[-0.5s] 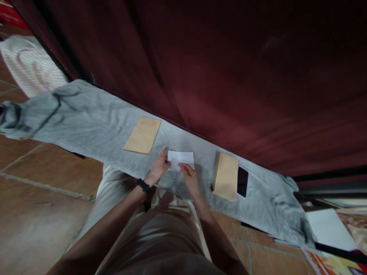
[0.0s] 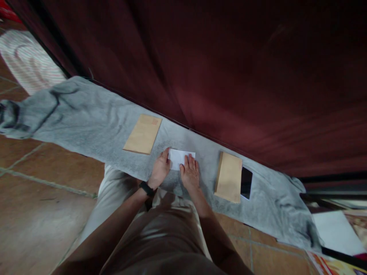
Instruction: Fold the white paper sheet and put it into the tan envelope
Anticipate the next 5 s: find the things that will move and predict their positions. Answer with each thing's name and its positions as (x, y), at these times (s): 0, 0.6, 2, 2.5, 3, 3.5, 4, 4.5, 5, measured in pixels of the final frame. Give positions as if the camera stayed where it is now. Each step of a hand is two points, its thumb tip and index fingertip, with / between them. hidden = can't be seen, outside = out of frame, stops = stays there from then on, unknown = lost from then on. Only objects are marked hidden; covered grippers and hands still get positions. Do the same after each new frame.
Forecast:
left hand: (170, 160)/(171, 149) (182, 165)/(180, 154) (172, 167)/(172, 155) (170, 167)/(171, 155) (172, 167)/(173, 155) (178, 177)/(181, 165) (178, 178)/(184, 168) (178, 178)/(180, 165) (176, 178)/(180, 168)
right hand: (182, 166)/(185, 157) (185, 167)/(187, 157) (188, 168)/(190, 158) (192, 169)/(195, 160) (180, 175)/(181, 164) (181, 175)/(182, 164) (188, 176)/(190, 165) (192, 175)/(195, 165) (177, 168)/(177, 159)

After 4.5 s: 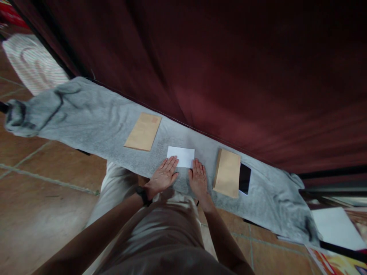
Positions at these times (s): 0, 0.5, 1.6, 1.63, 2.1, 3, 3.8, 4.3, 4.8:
left hand: (177, 174)/(179, 161) (175, 174)/(179, 164) (174, 173)/(174, 159) (174, 173)/(174, 159) (178, 167)/(177, 157) (179, 160)/(179, 149) (175, 159)/(172, 148) stops
right hand: (191, 171)/(194, 161) (176, 164)/(176, 156) (188, 162)/(191, 153) (189, 162)/(192, 153) (190, 163)/(193, 154) (190, 163)/(193, 154) (190, 162)/(194, 153) (176, 163)/(176, 156) (182, 164)/(183, 155)

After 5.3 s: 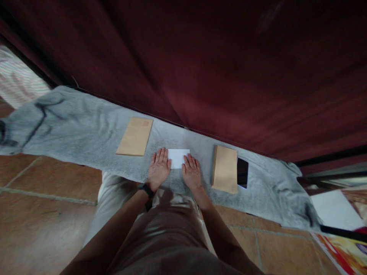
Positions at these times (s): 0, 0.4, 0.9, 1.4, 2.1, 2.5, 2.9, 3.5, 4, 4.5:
folded white paper sheet: (176, 159) (176, 159) (176, 159) (176, 158) (176, 158) (176, 158) (176, 159) (176, 159) (176, 159) (168, 156)
left hand: (169, 161)/(167, 150) (167, 162)/(164, 151) (164, 163)/(162, 151) (181, 170)/(181, 159) (170, 168)/(167, 156) (167, 165)/(166, 157) (166, 161)/(164, 152) (166, 162)/(163, 153) (164, 158)/(166, 159) (169, 163)/(168, 159)

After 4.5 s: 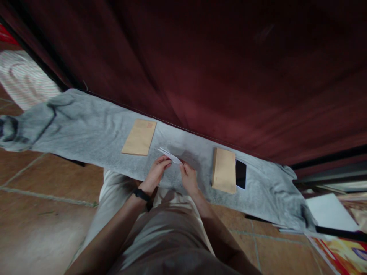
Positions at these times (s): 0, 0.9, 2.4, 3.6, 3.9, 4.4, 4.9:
folded white paper sheet: (171, 156) (179, 162) stops
left hand: (172, 162)/(171, 159) (172, 159)/(170, 159) (169, 155)/(169, 147) (184, 173)/(181, 161) (183, 174)/(179, 161) (177, 174)/(173, 160) (175, 173)/(174, 161)
right hand: (181, 166)/(176, 164) (189, 161)/(188, 159) (191, 169)/(192, 165) (179, 172)/(179, 162) (181, 171)/(181, 162) (185, 170)/(187, 161) (182, 167)/(182, 159)

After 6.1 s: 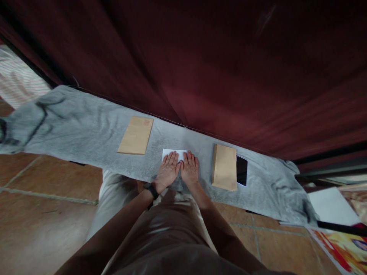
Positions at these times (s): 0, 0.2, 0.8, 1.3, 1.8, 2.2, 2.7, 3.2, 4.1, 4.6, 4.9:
left hand: (179, 165)/(178, 155) (180, 162)/(180, 153) (176, 161)/(175, 151) (171, 162)/(169, 151) (167, 164)/(164, 152) (166, 163)/(164, 153) (166, 164)/(164, 153) (166, 164)/(164, 152) (175, 165)/(176, 155) (183, 173)/(183, 160) (182, 174)/(180, 161)
right hand: (182, 162)/(184, 154) (182, 162)/(184, 153) (182, 162)/(184, 153) (182, 162)/(184, 154) (182, 162)/(184, 154) (180, 161)/(182, 152) (173, 163)/(174, 154) (180, 163)/(181, 154) (189, 165)/(189, 157) stops

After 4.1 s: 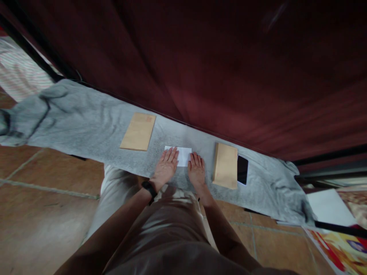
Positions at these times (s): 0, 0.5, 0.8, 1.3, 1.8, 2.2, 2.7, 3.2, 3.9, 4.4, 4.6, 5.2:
folded white paper sheet: (178, 157) (178, 156) (178, 157) (178, 156) (178, 157) (178, 156) (178, 156) (179, 156) (191, 156) (193, 156) (193, 156) (191, 159)
tan envelope with red markings: (138, 132) (138, 132) (138, 132) (138, 132) (138, 132) (138, 132) (138, 132) (138, 132) (139, 132) (149, 143) (152, 144) (153, 143)
left hand: (177, 162)/(178, 153) (184, 170)/(184, 158) (184, 171)/(181, 158) (182, 171)/(180, 158) (172, 168)/(167, 155) (167, 161)/(167, 154) (169, 158)/(168, 153) (173, 159)/(170, 159) (138, 141)/(129, 137) (148, 157)/(144, 154) (162, 173)/(161, 171) (153, 156)/(163, 141)
right hand: (190, 163)/(191, 155) (190, 163)/(191, 155) (190, 163)/(191, 155) (190, 163)/(191, 155) (190, 163)/(191, 155) (191, 163)/(191, 155) (191, 164)/(191, 155) (180, 170)/(179, 158) (195, 161)/(195, 159) (197, 162)/(199, 161) (197, 162)/(199, 162) (198, 167)/(197, 169)

